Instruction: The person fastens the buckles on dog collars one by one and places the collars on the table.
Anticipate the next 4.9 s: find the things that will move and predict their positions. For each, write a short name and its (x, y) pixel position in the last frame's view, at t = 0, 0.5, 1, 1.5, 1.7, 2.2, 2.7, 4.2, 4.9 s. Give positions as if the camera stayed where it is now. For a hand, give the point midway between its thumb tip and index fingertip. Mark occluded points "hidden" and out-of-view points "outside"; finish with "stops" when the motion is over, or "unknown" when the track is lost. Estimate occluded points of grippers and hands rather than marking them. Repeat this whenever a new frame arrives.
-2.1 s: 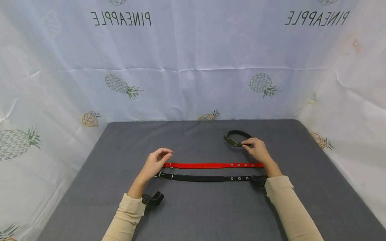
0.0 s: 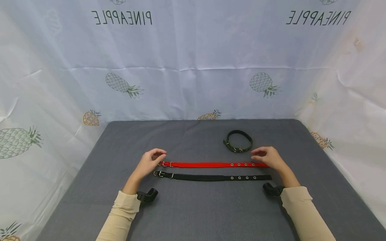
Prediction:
red dog collar: (212, 165) (212, 165) (213, 165) (212, 165) (211, 164) (210, 159) (209, 156) (214, 141) (211, 142)
left hand: (164, 156) (165, 162) (167, 166) (166, 166) (165, 166) (162, 161) (160, 156) (163, 146) (169, 141)
right hand: (253, 158) (257, 164) (257, 167) (257, 166) (256, 166) (257, 161) (257, 156) (264, 137) (249, 136)

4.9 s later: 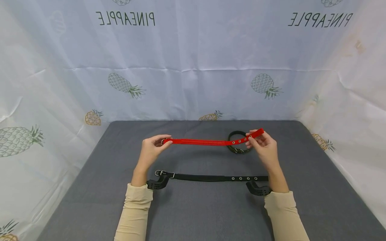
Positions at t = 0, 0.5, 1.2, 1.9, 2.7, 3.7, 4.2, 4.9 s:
red dog collar: (212, 143) (210, 145) (209, 152) (210, 157) (211, 155) (211, 154) (211, 154) (210, 159)
left hand: (170, 141) (179, 141) (188, 142) (194, 146) (198, 146) (202, 148) (202, 149) (206, 152)
right hand: (251, 136) (240, 139) (230, 141) (220, 145) (215, 147) (212, 150) (212, 150) (208, 148)

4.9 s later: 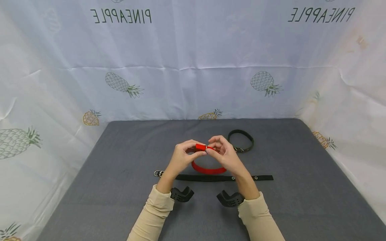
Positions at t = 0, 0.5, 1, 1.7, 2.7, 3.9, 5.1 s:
red dog collar: (210, 159) (209, 157) (207, 155) (204, 154) (205, 155) (206, 156) (205, 153)

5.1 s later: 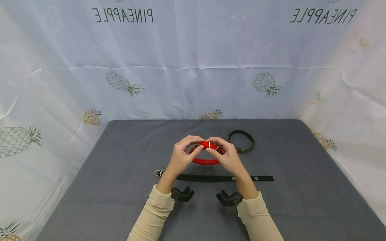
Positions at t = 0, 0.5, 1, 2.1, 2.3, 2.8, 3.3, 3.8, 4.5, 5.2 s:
left hand: (203, 146) (200, 144) (192, 139) (200, 143) (206, 147) (208, 148) (208, 147) (207, 148) (209, 148) (208, 150)
right hand: (206, 148) (207, 147) (209, 147) (209, 146) (209, 146) (209, 145) (210, 143) (209, 145) (218, 142) (216, 145)

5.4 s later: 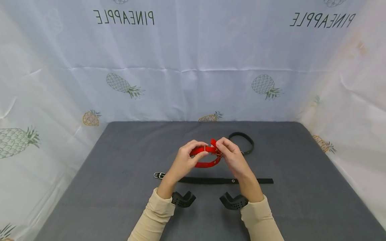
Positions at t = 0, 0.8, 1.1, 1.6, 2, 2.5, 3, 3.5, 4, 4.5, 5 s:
left hand: (208, 152) (208, 152) (208, 152) (208, 153) (208, 154) (206, 151) (205, 151) (206, 152) (206, 153) (203, 151) (198, 145)

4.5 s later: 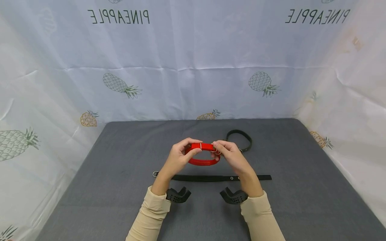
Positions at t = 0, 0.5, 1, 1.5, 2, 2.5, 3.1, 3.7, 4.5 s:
red dog collar: (203, 153) (201, 151) (200, 152) (200, 151) (199, 150) (199, 147) (198, 142) (200, 136) (199, 136)
left hand: (201, 149) (196, 144) (193, 145) (192, 146) (185, 146) (177, 146) (174, 152) (171, 157) (172, 159)
right hand: (212, 150) (212, 147) (213, 151) (211, 151) (211, 151) (210, 150) (206, 147) (203, 145) (200, 145)

